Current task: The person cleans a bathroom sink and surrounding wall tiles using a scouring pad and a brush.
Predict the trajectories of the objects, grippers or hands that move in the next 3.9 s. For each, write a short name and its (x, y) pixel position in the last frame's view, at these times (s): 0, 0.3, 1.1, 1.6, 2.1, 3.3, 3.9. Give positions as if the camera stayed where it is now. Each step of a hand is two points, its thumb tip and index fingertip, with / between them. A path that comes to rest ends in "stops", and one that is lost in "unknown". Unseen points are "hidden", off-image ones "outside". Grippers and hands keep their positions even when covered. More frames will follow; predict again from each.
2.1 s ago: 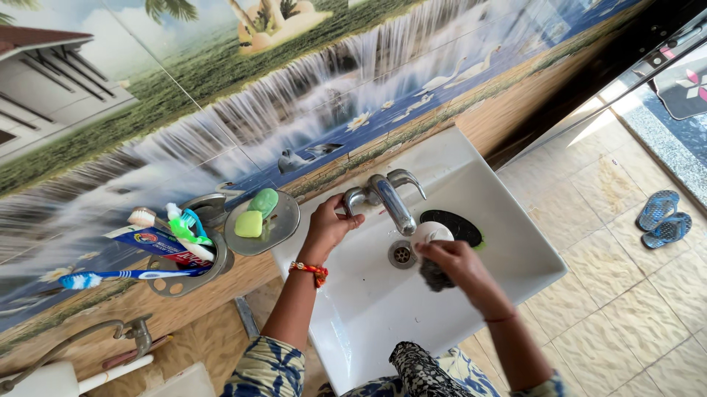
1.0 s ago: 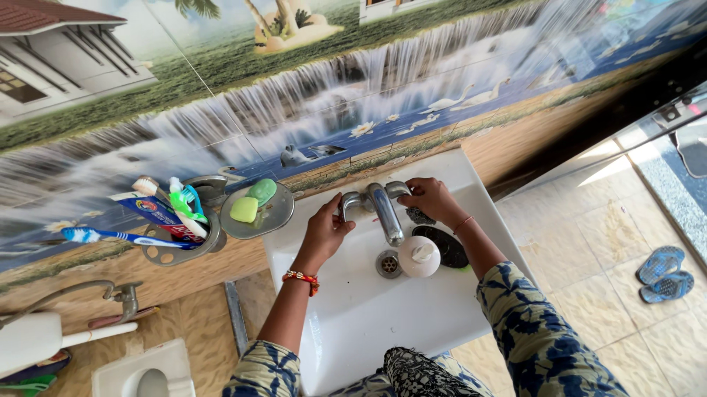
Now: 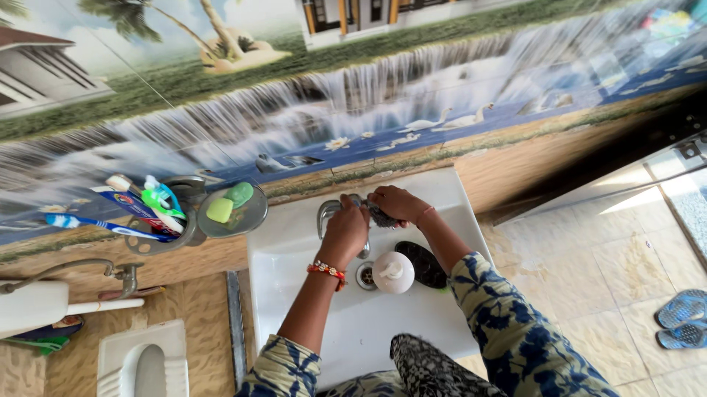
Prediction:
steel wool scouring pad: (383, 215) (391, 207) (362, 143) (367, 151) hidden (446, 111) hidden
left hand: (365, 208)/(341, 197) (369, 200)/(350, 200) (318, 132)/(312, 83) (316, 142)/(304, 106) (316, 125)/(289, 91) (333, 138)/(360, 106) (357, 119)/(389, 88)
right hand: (372, 198)/(376, 206) (385, 189)/(382, 199) (375, 155)/(345, 150) (363, 162)/(338, 155) (363, 164)/(338, 155) (431, 118)/(464, 97) (536, 88)/(570, 80)

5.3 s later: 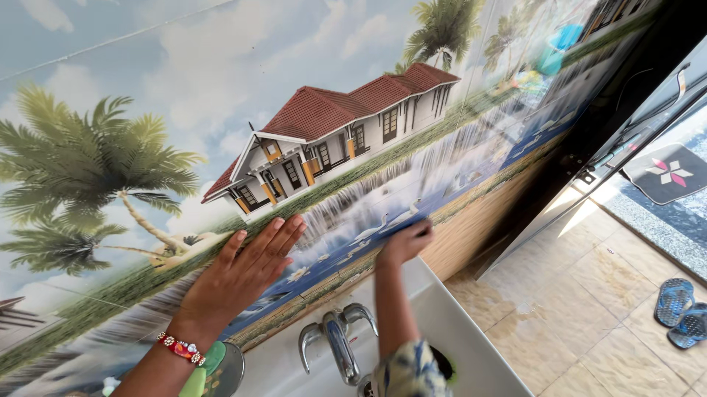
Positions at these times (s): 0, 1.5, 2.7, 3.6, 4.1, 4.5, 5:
steel wool scouring pad: (421, 229) (334, 317) (329, 332) (340, 322) outside outside (213, 376)
left hand: (290, 264)/(304, 227) (307, 394)/(306, 371) (320, 341)/(315, 344) (337, 328)/(326, 331) outside outside outside
right hand: (427, 218)/(429, 215) (343, 303)/(337, 302) (414, 275)/(398, 277) (392, 324)/(388, 309) outside outside (244, 382)/(246, 354)

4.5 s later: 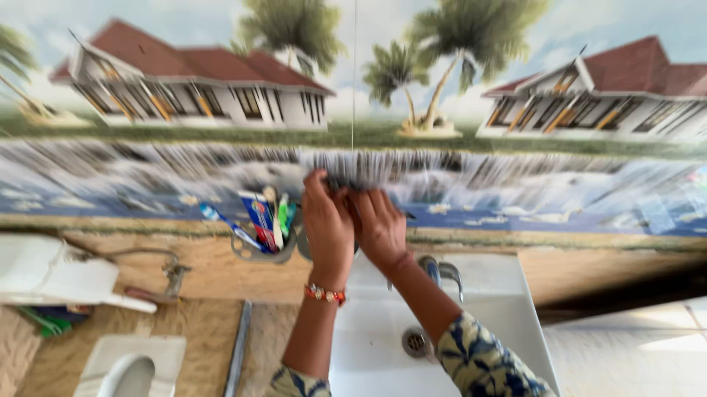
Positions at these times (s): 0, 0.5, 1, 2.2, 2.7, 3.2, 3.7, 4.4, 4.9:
steel wool scouring pad: (346, 183) (382, 169) (392, 168) (417, 191) (423, 210) (434, 250) (446, 253) (461, 265) (470, 271)
left hand: (341, 194)/(329, 178) (365, 184)/(361, 159) (374, 182)/(358, 138) (355, 183)/(360, 142) (365, 238)/(388, 217) (373, 260)/(370, 250) (376, 252)/(368, 253) (374, 255)/(367, 255) (369, 260)/(361, 263)
right hand: (353, 203)/(358, 202) (384, 189)/(399, 172) (402, 190)/(403, 172) (426, 200)/(413, 185) (425, 216)/(411, 201) (438, 256)/(423, 241) (443, 258)/(449, 243) (461, 264)/(456, 254) (465, 276)/(466, 271)

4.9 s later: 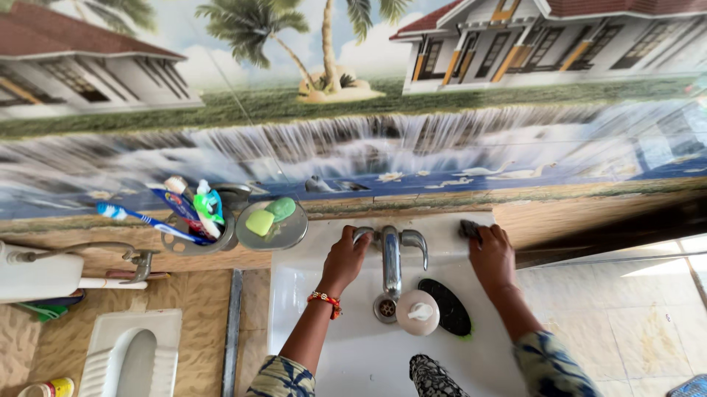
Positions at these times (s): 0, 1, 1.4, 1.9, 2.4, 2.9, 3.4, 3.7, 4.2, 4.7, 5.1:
steel wool scouring pad: (470, 229) (442, 227) stops
pale pink soap pump bottle: (418, 313) (435, 312) (414, 317) (342, 260) (329, 221) (329, 236) stops
chrome tap lever handle: (414, 239) (414, 239) (414, 239) (414, 239) (414, 239) (414, 239) (414, 239) (414, 239) (414, 239) (420, 251) (423, 258)
left hand: (367, 236)/(359, 238) (409, 314)/(410, 299) (399, 330)/(394, 303) (342, 277)/(323, 241) (339, 246)/(306, 227) (349, 263)/(341, 261) (392, 275)/(386, 271) (393, 273)/(386, 267) (369, 287)/(370, 283) (390, 266)/(397, 269) (411, 269)/(417, 275)
right hand: (469, 241)/(469, 236) (462, 312)/(454, 286) (414, 349)/(422, 297) (348, 292)/(362, 250) (343, 271)/(344, 251) (362, 287)/(353, 276) (500, 317)/(481, 304) (487, 277)/(471, 275) (444, 269)/(427, 273) (425, 246)/(428, 254) (433, 239)/(424, 251)

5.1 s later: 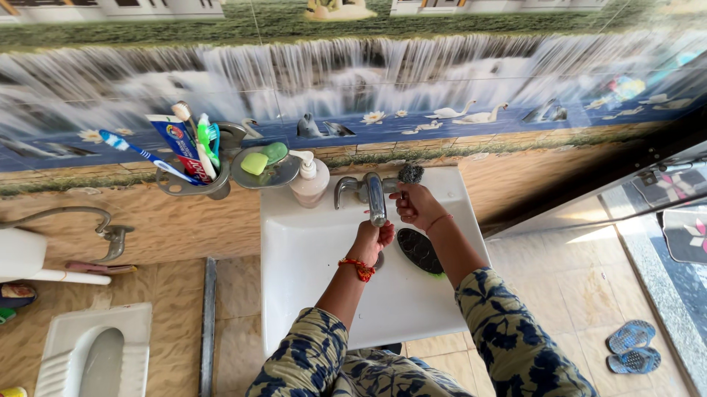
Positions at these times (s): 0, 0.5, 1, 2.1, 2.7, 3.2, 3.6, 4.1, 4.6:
black scrub brush with green bristles: (420, 251) (420, 251) (420, 251) (352, 237) (363, 245) (377, 230) (345, 256) (390, 232) (369, 246)
left hand: (382, 219)/(387, 224) (375, 225)/(383, 224) (361, 235)/(374, 233) (372, 242)/(359, 222) (347, 227)/(363, 231) (372, 231)/(366, 235) (328, 257)/(352, 259) (379, 229)/(378, 241) (362, 256)/(366, 262)
right hand: (401, 184)/(393, 197) (367, 220)/(363, 225) (364, 233)/(362, 232) (373, 237)/(352, 236) (360, 233)/(352, 233) (388, 236)/(384, 243) (335, 236)/(339, 224) (395, 211)/(400, 216) (360, 224)/(370, 222)

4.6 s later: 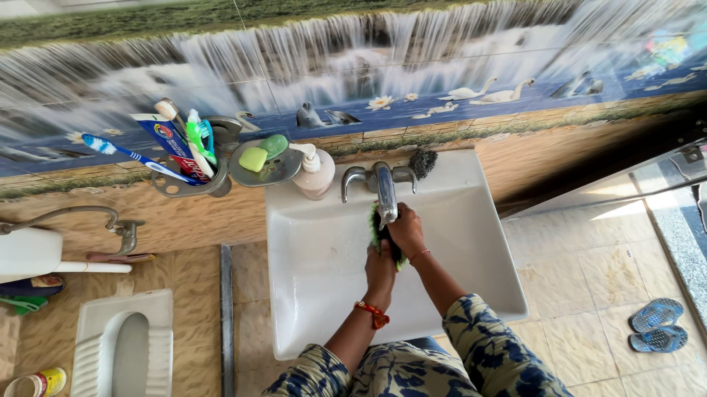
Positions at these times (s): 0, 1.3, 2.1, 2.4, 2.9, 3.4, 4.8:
black scrub brush with green bristles: (386, 234) (442, 246) (442, 246) (440, 237) (401, 255) (389, 289) outside
left hand: (377, 242)/(382, 247) (355, 215)/(360, 215) (407, 201)/(412, 213) (399, 211)/(405, 216) (386, 239)/(379, 236) (376, 283)/(365, 268) outside
right hand: (376, 210)/(385, 208) (366, 206)/(358, 209) (411, 178)/(409, 174) (417, 244)/(447, 212) (404, 239)/(401, 237) (397, 258)/(389, 255) outside

